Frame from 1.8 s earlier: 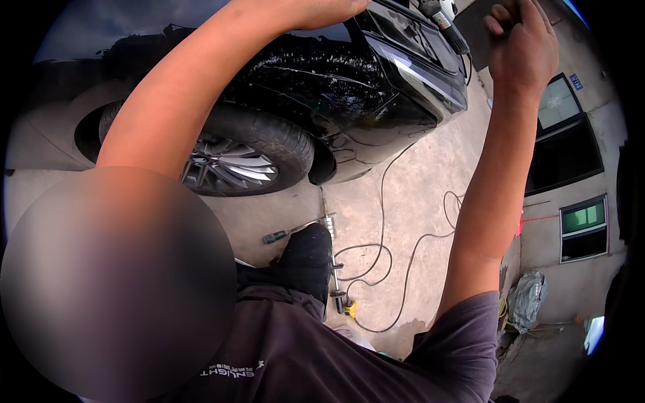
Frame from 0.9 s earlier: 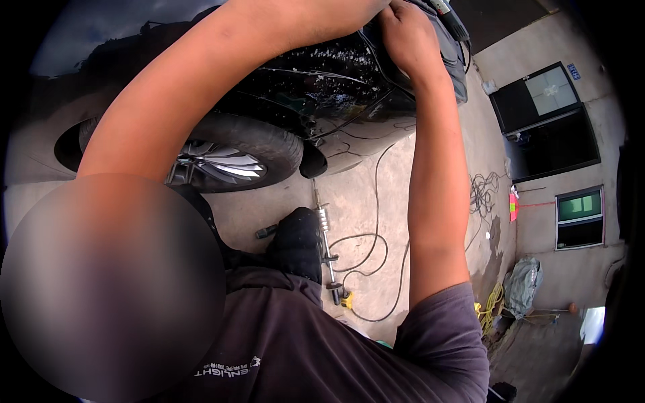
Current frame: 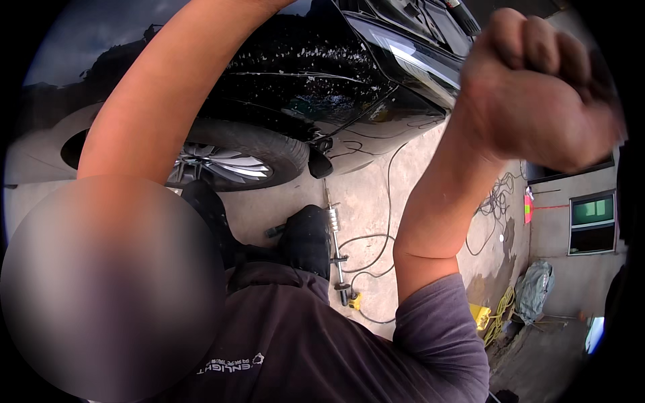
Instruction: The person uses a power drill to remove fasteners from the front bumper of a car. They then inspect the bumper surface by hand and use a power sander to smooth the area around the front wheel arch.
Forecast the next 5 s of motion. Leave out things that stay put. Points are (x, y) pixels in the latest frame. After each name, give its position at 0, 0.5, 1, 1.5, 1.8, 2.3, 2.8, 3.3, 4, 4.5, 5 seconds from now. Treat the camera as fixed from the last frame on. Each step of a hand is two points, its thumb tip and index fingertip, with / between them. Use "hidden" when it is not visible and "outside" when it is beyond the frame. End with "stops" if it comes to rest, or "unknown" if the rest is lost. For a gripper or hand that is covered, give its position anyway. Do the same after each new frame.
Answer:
left hand: outside outside outside (383, 28)/outside (358, 134)/(384, 75) (323, 174)/(346, 144) (308, 144)/(286, 127) (317, 139)/(296, 121) (311, 132)/(294, 120) (309, 147)/(290, 131) (307, 150)/(287, 133)
right hand: outside outside outside (436, 20)/(436, 18) (417, 17)/(412, 25) (405, 80)/(398, 88) (372, 93)/(381, 119) (375, 90)/(384, 117) (383, 87)/(386, 109) (465, 125)/(419, 132) (444, 79)/(405, 94)

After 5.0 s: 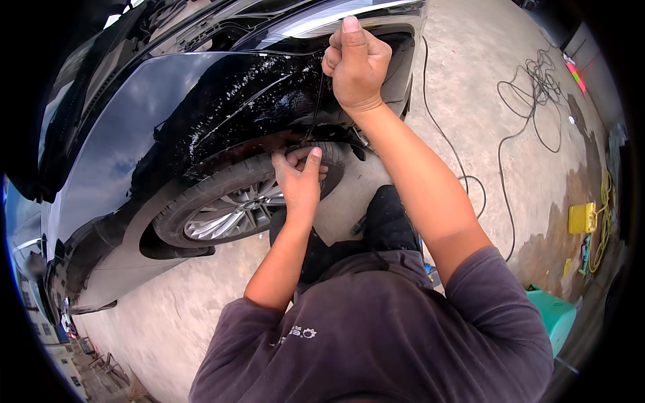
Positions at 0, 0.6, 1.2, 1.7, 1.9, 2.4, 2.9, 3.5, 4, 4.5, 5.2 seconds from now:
left hand: (320, 150)/(300, 145) (310, 128)/(267, 83) (333, 122)/(317, 73) (330, 116)/(330, 67) (336, 110)/(335, 60) (333, 112)/(334, 65) (333, 116)/(328, 65) (331, 120)/(331, 73) (341, 181)/(343, 155) (311, 147)/(303, 141) (312, 129)/(291, 140)
right hand: (348, 20)/(337, 57) (366, 43)/(362, 69) (362, 238)/(363, 245) (361, 237)/(363, 240) (363, 236)/(364, 239) (363, 236)/(363, 240) (363, 235)/(364, 238) (363, 234)/(366, 240) (364, 234)/(367, 241) (360, 213)/(364, 218) (343, 116)/(316, 140)

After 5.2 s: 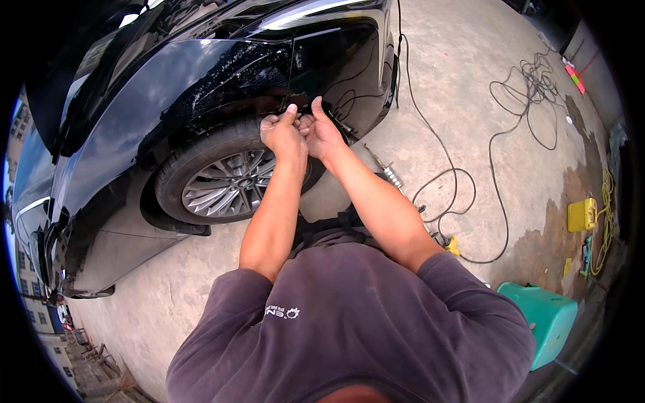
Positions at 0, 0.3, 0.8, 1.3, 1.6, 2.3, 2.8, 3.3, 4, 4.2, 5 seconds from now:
left hand: (292, 106)/(276, 116) (289, 107)/(274, 118) (289, 110)/(276, 121) (271, 119)/(258, 118) (277, 113)/(263, 112) (288, 114)/(261, 109) (291, 117)/(266, 115) (294, 115)/(273, 116) (277, 128)/(259, 118) (240, 126)/(214, 113) (318, 89)/(271, 44)
right hand: (319, 97)/(298, 118) (312, 99)/(294, 118) (314, 104)/(292, 119) (317, 101)/(302, 117) (311, 97)/(286, 114) (304, 76)/(308, 99) (301, 47)/(317, 62) (297, 84)/(310, 97) (305, 122)/(314, 135) (321, 137)/(330, 147) (362, 201)/(365, 200)

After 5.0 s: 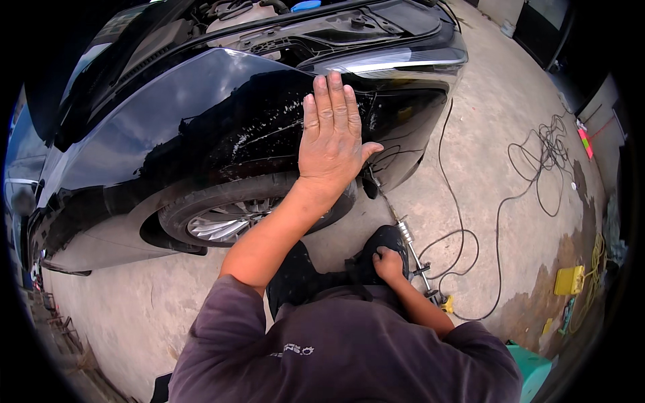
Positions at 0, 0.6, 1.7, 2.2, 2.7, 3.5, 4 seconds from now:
left hand: (379, 151)/(345, 86) (331, 111)/(278, 51) (351, 88)/(321, 52) (364, 86)/(318, 64) (361, 82)/(316, 53) (364, 82)/(322, 54) (371, 87)/(329, 47)

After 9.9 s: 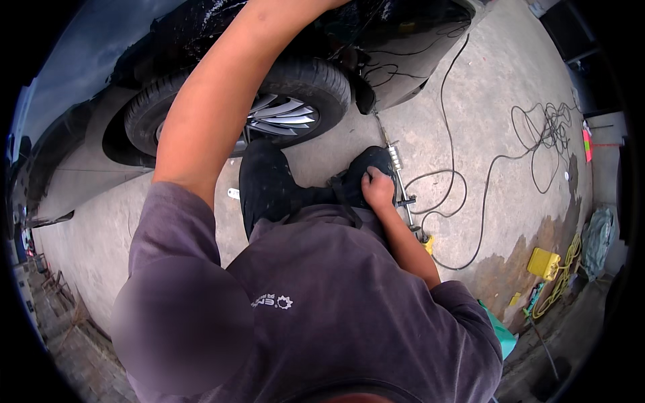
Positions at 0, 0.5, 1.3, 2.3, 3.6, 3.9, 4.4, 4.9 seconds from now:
left hand: outside outside (389, 66)/(404, 5) outside (299, 8)/outside (276, 9)/outside unknown

